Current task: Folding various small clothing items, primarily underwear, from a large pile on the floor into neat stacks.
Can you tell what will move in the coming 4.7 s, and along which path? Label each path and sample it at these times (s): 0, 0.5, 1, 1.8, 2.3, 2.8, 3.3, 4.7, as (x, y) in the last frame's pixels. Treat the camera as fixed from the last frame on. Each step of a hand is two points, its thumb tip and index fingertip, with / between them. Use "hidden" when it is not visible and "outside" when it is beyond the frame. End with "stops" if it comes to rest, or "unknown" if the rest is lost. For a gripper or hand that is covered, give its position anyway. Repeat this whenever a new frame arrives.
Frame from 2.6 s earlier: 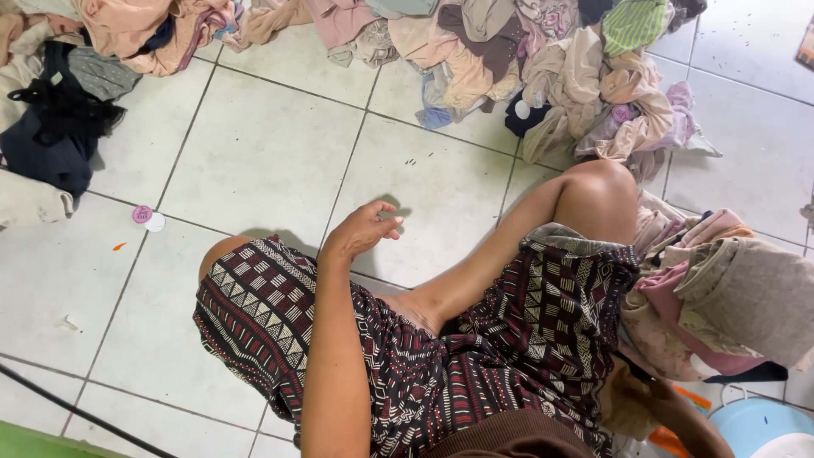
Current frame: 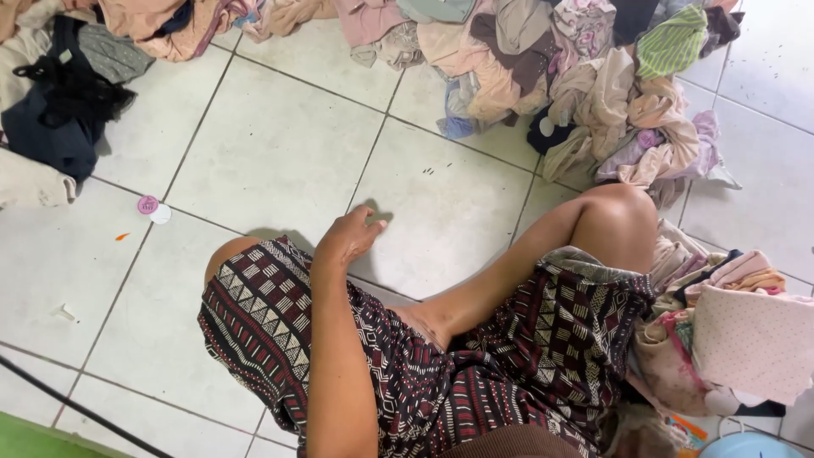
beige seamless underwear: (521, 24) (521, 24) (521, 24) (505, 212) (469, 220) (442, 205) (444, 241) (421, 235)
left hand: (384, 226)/(373, 219) (379, 225)/(369, 217) (379, 227)/(372, 207) (454, 189)/(454, 142) (400, 237)/(384, 264) (347, 233)/(339, 241) (326, 265)/(319, 256) (332, 243)/(337, 243)

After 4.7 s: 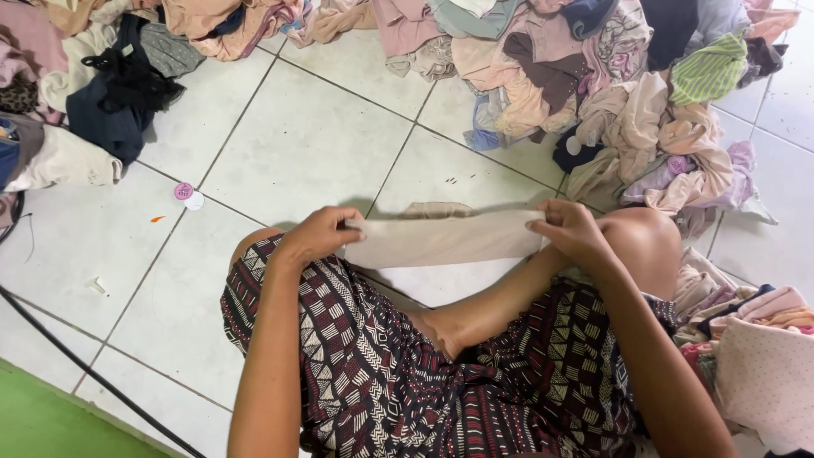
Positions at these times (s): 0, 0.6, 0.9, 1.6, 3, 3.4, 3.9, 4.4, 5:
beige seamless underwear: (445, 238) (439, 224) (430, 226) (444, 221) (442, 213) (441, 218) (440, 224) stops
left hand: (358, 237)/(363, 237) (388, 240)/(382, 227) (398, 240)/(392, 240) (404, 221)/(398, 229) (437, 260)/(444, 245) (432, 247)/(429, 244) (423, 258)/(421, 249) (419, 220)/(408, 215) (415, 220)/(414, 214)
right hand: (537, 227)/(536, 220) (492, 231)/(487, 213) (437, 217)/(431, 195) (446, 210)/(447, 206) (469, 253)/(475, 229) (469, 253)/(474, 224) (470, 257)/(473, 233) (472, 256)/(479, 235) (474, 258)/(483, 233)

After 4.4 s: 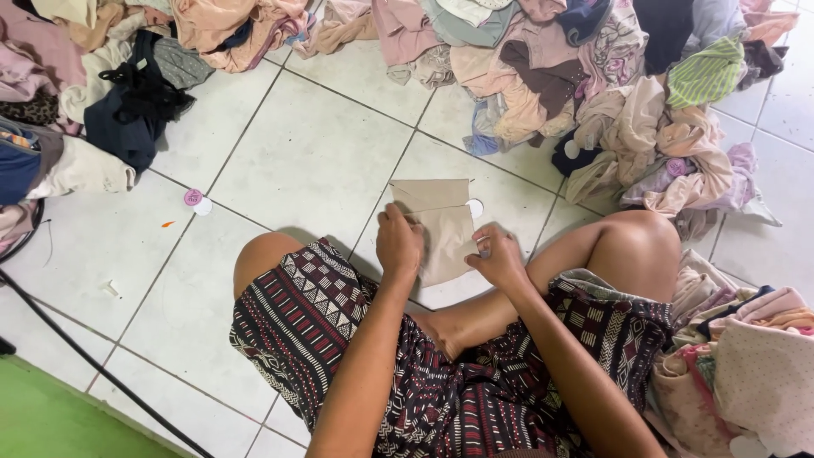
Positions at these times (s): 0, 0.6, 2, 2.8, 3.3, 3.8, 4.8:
left hand: (416, 226)/(406, 221) (414, 226)/(413, 220) (410, 206)/(407, 214) (407, 220)/(404, 223) (409, 223)/(402, 220) (414, 227)/(408, 224) (404, 225)/(396, 229)
right hand: (470, 261)/(477, 240) (472, 262)/(481, 238) (465, 201)/(470, 202) (458, 208)/(466, 195) (453, 216)/(469, 208) (456, 220)/(468, 215) (461, 243)/(463, 233)

